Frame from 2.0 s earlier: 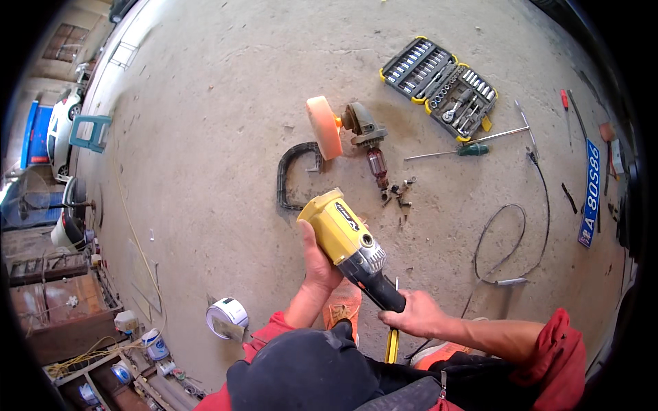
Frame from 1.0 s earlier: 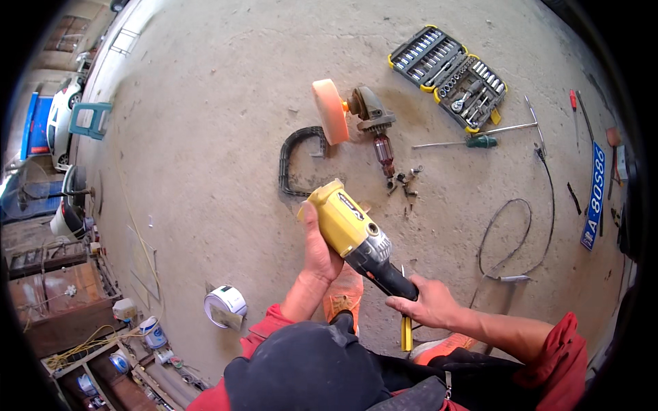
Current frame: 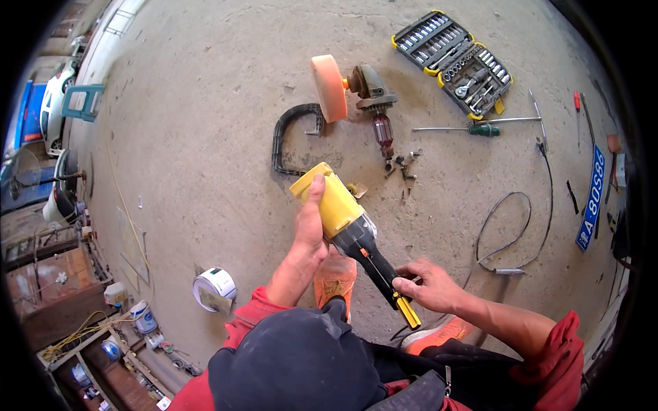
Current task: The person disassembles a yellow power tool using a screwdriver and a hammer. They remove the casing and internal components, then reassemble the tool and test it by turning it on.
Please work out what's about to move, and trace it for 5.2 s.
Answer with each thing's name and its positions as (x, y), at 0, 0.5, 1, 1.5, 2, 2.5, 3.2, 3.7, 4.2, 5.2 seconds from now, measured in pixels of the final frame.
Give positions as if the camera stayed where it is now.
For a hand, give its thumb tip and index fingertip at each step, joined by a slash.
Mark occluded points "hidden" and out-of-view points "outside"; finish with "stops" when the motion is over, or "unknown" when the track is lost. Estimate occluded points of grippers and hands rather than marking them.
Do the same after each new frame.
yellow and black power tool body: (347, 226) (358, 222) (354, 227) (354, 229) (360, 227) (354, 227) (356, 228) (405, 200) (611, 309) (602, 278)
yellow-handled screwdriver: (405, 307) (382, 321) (387, 322) (388, 321) (401, 308) (402, 300) (395, 294) (400, 264) hidden hidden
left hand: (318, 178)/(335, 184) (310, 178)/(348, 176) (295, 191)/(349, 179) (294, 197)/(349, 183) (306, 202)/(345, 187) (292, 201)/(337, 186) (292, 200)/(337, 185) (415, 253)/(412, 177) unknown
right hand: (397, 281)/(399, 275) (383, 299)/(404, 284) (384, 297)/(406, 282) (388, 298)/(409, 283) (400, 289)/(417, 272) (399, 291)/(414, 275) (397, 292)/(412, 273) (413, 273)/(423, 200) (582, 310)/(613, 248) unknown

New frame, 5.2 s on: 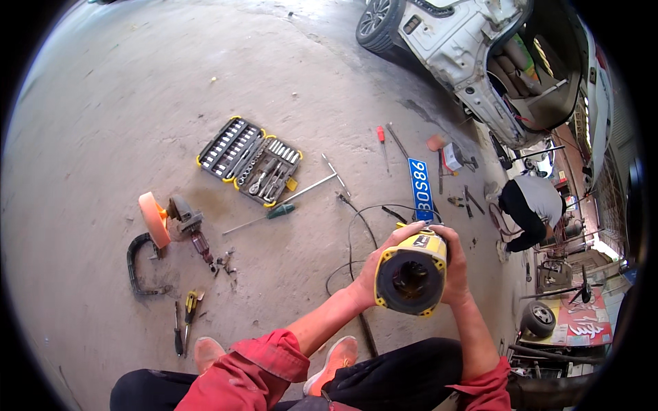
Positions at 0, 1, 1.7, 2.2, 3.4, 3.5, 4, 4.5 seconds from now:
yellow and black power tool body: (413, 269) (401, 266) (412, 267) (418, 277) (413, 270) (413, 271) (409, 260) (403, 236)
yellow-handled screwdriver: hidden hidden hidden (403, 225) hidden hidden hidden (380, 299)
left hand: (424, 281)/(423, 227) (421, 295)/(417, 232) (419, 296)/(422, 233) (423, 289)/(425, 231) (424, 298)/(427, 230) (424, 301)/(426, 230) (424, 293)/(425, 235) (425, 263)/(415, 229)
right hand: (410, 273)/(433, 231) (403, 282)/(431, 235) (403, 283)/(430, 231) (408, 277)/(437, 234) (410, 272)/(438, 232) (410, 273)/(437, 233) (409, 284)/(438, 236) (394, 284)/(417, 230)

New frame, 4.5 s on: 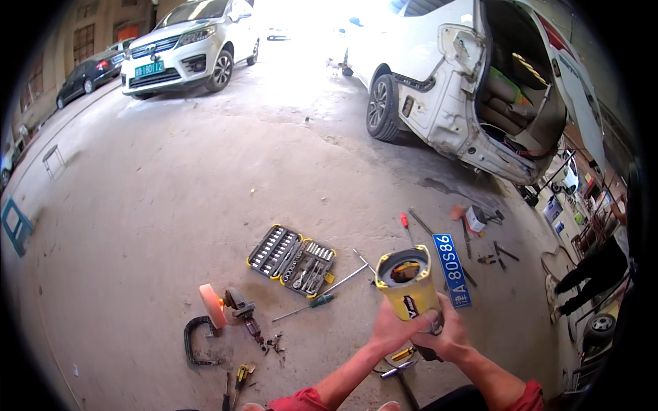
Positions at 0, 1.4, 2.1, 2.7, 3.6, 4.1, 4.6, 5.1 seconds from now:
yellow and black power tool body: (413, 300) (375, 306) (383, 288) (411, 285) (402, 295) (404, 294) (401, 300) (369, 307)
yellow-handled screwdriver: (403, 353) hidden (401, 362) (410, 350) (435, 347) (440, 346) (429, 354) (394, 352)
left hand: (432, 316)/(422, 292) (341, 288)/(364, 280) (363, 296)/(379, 296) (424, 358)/(410, 358) (394, 310)/(428, 315) (396, 311)/(430, 315) (385, 293)/(409, 295) (366, 296)/(378, 301)
right hand: (412, 338)/(428, 293) (405, 358)/(415, 345) (399, 346)/(415, 339) (416, 338)/(424, 346) (428, 357)/(418, 360) (430, 357)/(420, 361) (422, 366)/(417, 367) (396, 365)/(397, 359)

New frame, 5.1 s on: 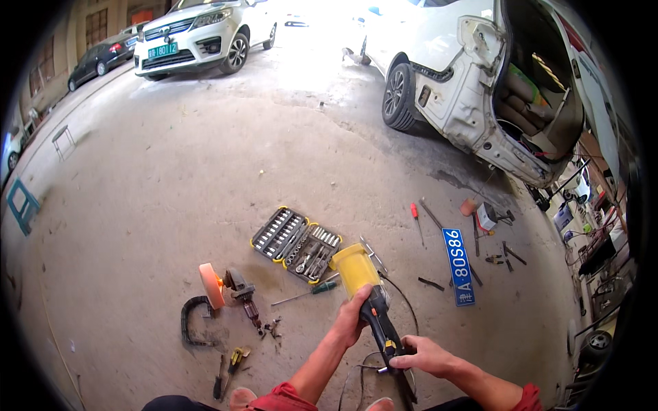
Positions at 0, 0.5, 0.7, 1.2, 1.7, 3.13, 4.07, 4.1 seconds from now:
yellow and black power tool body: (369, 298) (370, 305) (366, 307) (367, 305) (369, 311) (345, 331) stops
yellow-handled screwdriver: (391, 347) (377, 355) (376, 355) (375, 361) (376, 359) hidden (338, 367) (339, 366)
left hand: (367, 286)/(378, 292) (365, 295)/(379, 302) (362, 295)/(377, 301) (363, 297)/(378, 300) (367, 300)/(378, 308) (310, 378)/(293, 382) (343, 381)/(343, 373) (344, 381)/(343, 373)
right hand: (391, 361)/(393, 355) (383, 366)/(382, 355) (383, 365)/(384, 353) (383, 369)/(382, 361) (377, 372)/(376, 367) (328, 373)/(325, 373) (333, 372)/(324, 373) (334, 372)/(325, 373)

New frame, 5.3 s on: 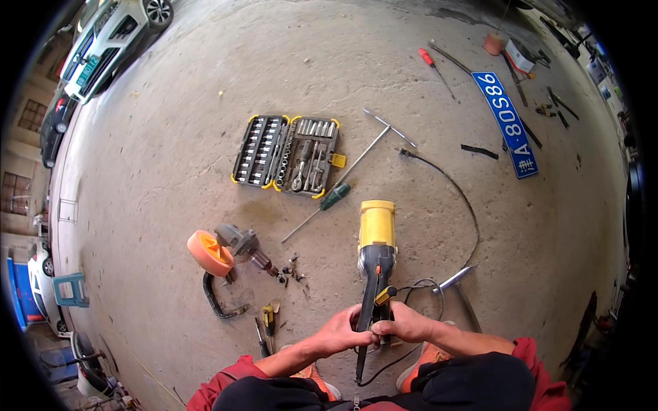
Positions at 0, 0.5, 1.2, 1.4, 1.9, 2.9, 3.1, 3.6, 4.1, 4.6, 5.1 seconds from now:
yellow-handled screwdriver: (383, 296) (386, 296) (387, 286) (386, 287) (382, 290) (433, 260) (421, 266) (424, 265) stops
left hand: (378, 338)/(381, 317) (377, 338)/(380, 319) (377, 334)/(378, 317) (376, 334)/(379, 317) (378, 334)/(383, 319) (374, 339)/(378, 322) (377, 337)/(376, 324) (377, 337)/(379, 321) (386, 334)/(390, 318) (389, 336)/(393, 319) (392, 336)/(394, 322)
right hand: (375, 328)/(366, 322) (375, 329)/(368, 325) (376, 322)/(373, 324) (374, 324)/(371, 325) (374, 324)/(365, 320) (424, 258)/(423, 264) (413, 260)/(418, 268) (418, 260)/(424, 263) (380, 348)/(376, 319) (381, 331)/(379, 319) (388, 320)/(383, 311)

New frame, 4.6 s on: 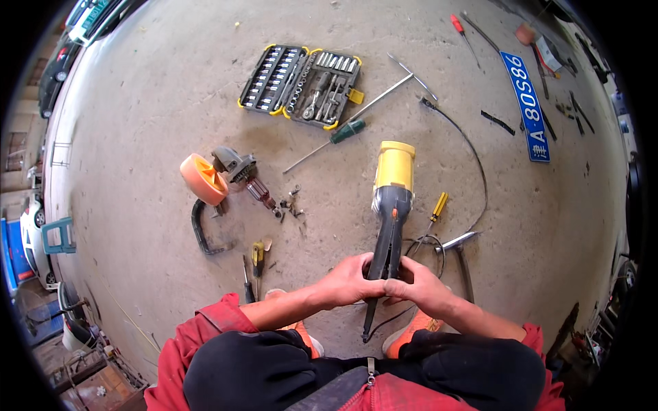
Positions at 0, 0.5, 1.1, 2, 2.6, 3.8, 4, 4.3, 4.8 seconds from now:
yellow and black power tool body: (393, 202) (396, 206) (397, 211) (397, 211) (406, 216) (397, 218) (396, 215) stops
left hand: (391, 289)/(394, 271) (392, 290)/(394, 275) (388, 294)/(390, 277) (388, 296)/(394, 277) (391, 299)/(389, 285) (385, 288)/(377, 277) (384, 277)/(375, 278) (388, 285)/(374, 291) (380, 315)/(382, 301)
right hand: (385, 280)/(381, 268) (391, 270)/(384, 261) (390, 279)/(379, 265) (392, 280)/(379, 264) (400, 286)/(385, 275) (392, 278)/(384, 275) (394, 274)/(385, 275) (394, 270)/(378, 273) (385, 267)/(373, 272)

